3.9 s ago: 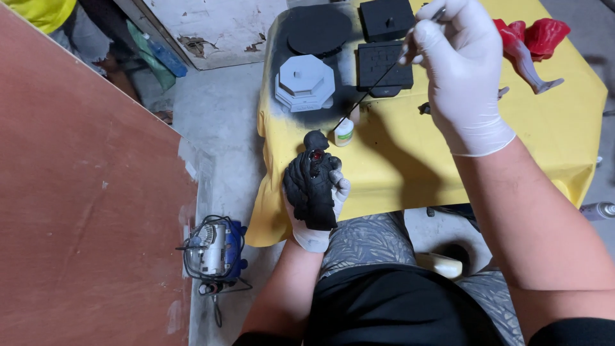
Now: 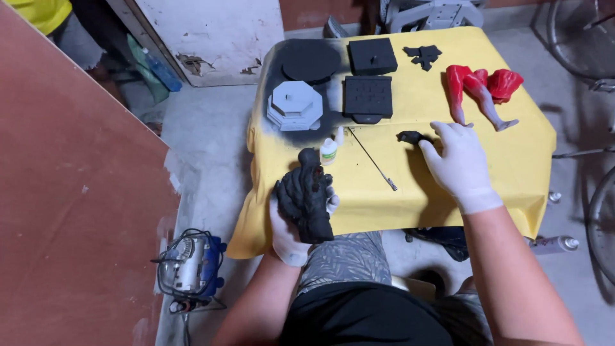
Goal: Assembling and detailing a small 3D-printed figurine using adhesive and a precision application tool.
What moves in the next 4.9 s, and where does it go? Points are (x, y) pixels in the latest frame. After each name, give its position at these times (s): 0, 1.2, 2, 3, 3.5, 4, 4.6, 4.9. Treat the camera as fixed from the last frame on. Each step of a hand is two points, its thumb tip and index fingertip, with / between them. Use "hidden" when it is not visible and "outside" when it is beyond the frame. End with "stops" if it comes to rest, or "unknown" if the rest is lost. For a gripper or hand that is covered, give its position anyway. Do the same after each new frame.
black figurine torso: (307, 197) (349, 201) (357, 205) (368, 204) (369, 206) (372, 207) (379, 204) (385, 204)
black figurine arm piece: (412, 137) (408, 213) (400, 218) (399, 218) (397, 222) (398, 223) (406, 218) (412, 218)
left hand: (276, 180)/(308, 173) (328, 180)/(357, 174) (330, 185)/(355, 182) (349, 195)/(363, 174) (349, 200)/(360, 178) (352, 199)/(363, 178) (362, 204)/(362, 179) (380, 204)/(375, 177)
right hand: (424, 143)/(434, 126) (407, 215)/(408, 189) (405, 210)/(402, 193) (401, 213)/(403, 196) (401, 214)/(405, 199) (401, 215)/(407, 200) (403, 224)/(407, 190) (395, 263)/(418, 189)

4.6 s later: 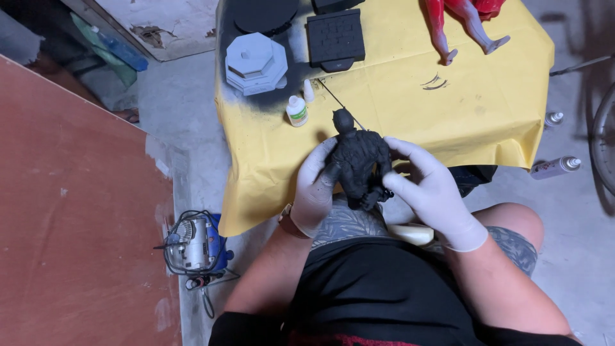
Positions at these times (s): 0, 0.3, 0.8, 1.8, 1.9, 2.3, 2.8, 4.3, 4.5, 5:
black figurine torso: (357, 160) (362, 159) (370, 157) (356, 186) (357, 190) (363, 185) (375, 181) (392, 176) (394, 174) (399, 171)
black figurine arm piece: (383, 171) (389, 170) (397, 170) (390, 205) (392, 207) (395, 203) (404, 199) (419, 172) (421, 170) (423, 168)
left hand: (338, 162)/(336, 134) (354, 160)/(348, 130) (364, 164)/(361, 127) (330, 214)/(373, 156) (333, 217)/(368, 157) (356, 223)/(370, 155) (354, 217)/(367, 151) (393, 213)/(379, 159) (398, 214)/(382, 161) (401, 207)/(386, 156)
right hand: (383, 177)/(384, 139) (378, 219)/(395, 136) (380, 219)/(402, 136) (423, 197)/(416, 197) (407, 182)/(404, 162) (397, 182)/(398, 166) (411, 175)/(411, 162) (382, 213)/(419, 146) (384, 210)/(422, 146) (386, 214)/(426, 138)

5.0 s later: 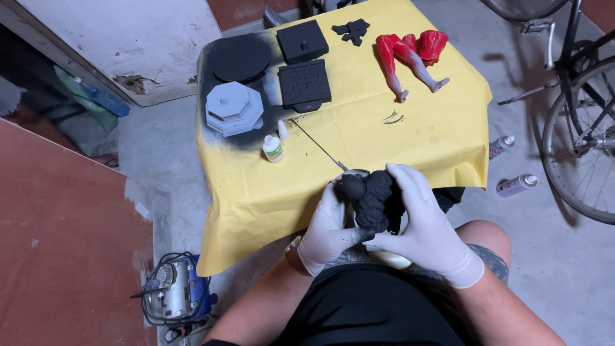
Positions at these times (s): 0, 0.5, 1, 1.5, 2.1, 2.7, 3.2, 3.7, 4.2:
black figurine torso: (371, 200) (374, 201) (376, 208) (387, 191) (388, 179) (386, 178) (461, 140) (551, 117) (530, 126)
black figurine arm piece: (392, 196) (396, 198) (399, 206) (406, 188) (404, 173) (403, 173) (485, 153) (570, 135) (547, 145)
left hand: (376, 233)/(358, 187) (385, 236)/(366, 187) (383, 243)/(368, 181) (393, 228)/(376, 173) (401, 215)/(390, 158) (398, 228)/(386, 151) (364, 236)/(369, 199) (372, 254)/(381, 233) (466, 184)/(440, 146)
right hand: (364, 241)/(391, 169) (364, 233)/(392, 170) (365, 237)/(395, 176) (377, 224)/(406, 160) (378, 219)/(406, 150) (382, 218)/(398, 150) (498, 156)/(461, 125) (577, 134)/(537, 94) (541, 149)/(514, 103)

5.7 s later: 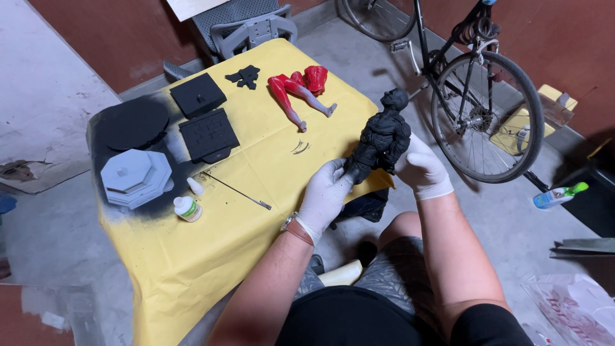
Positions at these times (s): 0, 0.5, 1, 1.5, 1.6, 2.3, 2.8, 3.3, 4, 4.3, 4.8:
black figurine torso: (379, 139) (385, 145) (389, 154) (377, 175) (374, 177) (375, 159) (357, 164) (362, 159) (419, 122) (409, 124) (380, 137)
black figurine arm piece: (397, 149) (403, 157) (406, 164) (397, 180) (395, 183) hidden hidden hidden hidden hidden hidden
left hand: (362, 167)/(350, 157) (368, 178)/(357, 164) (375, 178)/(351, 151) (379, 186)/(365, 151) (379, 183)/(365, 148) (355, 179)/(341, 143) (358, 189)/(340, 152) (354, 186)/(339, 151) (314, 254)/(318, 245) (324, 259)/(328, 248) (376, 185)/(351, 137)
right hand: (407, 156)/(386, 113) (414, 151)/(388, 121) (413, 163)/(385, 124) (401, 185)/(368, 133) (398, 184)/(365, 133) (363, 195)/(380, 126) (335, 183)/(373, 132) (341, 178)/(377, 124) (457, 106)/(428, 104) (443, 108)/(415, 110) (398, 117)/(387, 124)

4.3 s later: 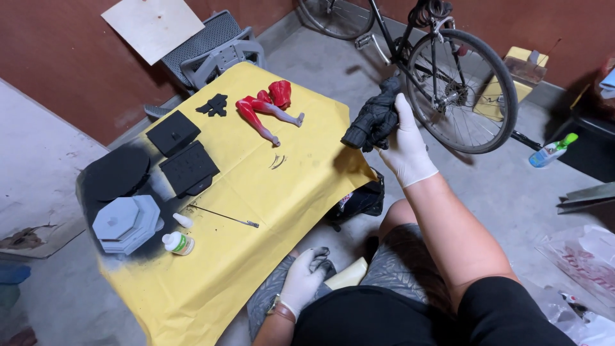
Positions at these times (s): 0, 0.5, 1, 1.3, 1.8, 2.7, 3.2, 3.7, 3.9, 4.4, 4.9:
black figurine torso: (373, 117) (343, 136) (337, 142) (336, 143) (329, 144) (311, 151) (311, 152) (338, 145) (319, 140) (210, 124) (215, 120)
left hand: (326, 263)/(328, 251) (352, 182)/(315, 142) (338, 182)/(314, 147) (336, 182)/(313, 148) (334, 180)/(306, 149) (320, 185)/(289, 155) (316, 187)/(286, 160) (340, 228)/(305, 198) (332, 270)/(328, 252) (316, 271)/(318, 262) (312, 264)/(314, 258)
right hand: (400, 95)/(375, 102) (354, 114)/(347, 123) (345, 127)/(342, 134) (343, 128)/(341, 134) (335, 127)/(331, 131) (324, 162)/(327, 131) (318, 162)/(318, 131) (364, 138)/(338, 122) (339, 142)/(319, 122) (227, 133)/(201, 102) (234, 121)/(209, 105)

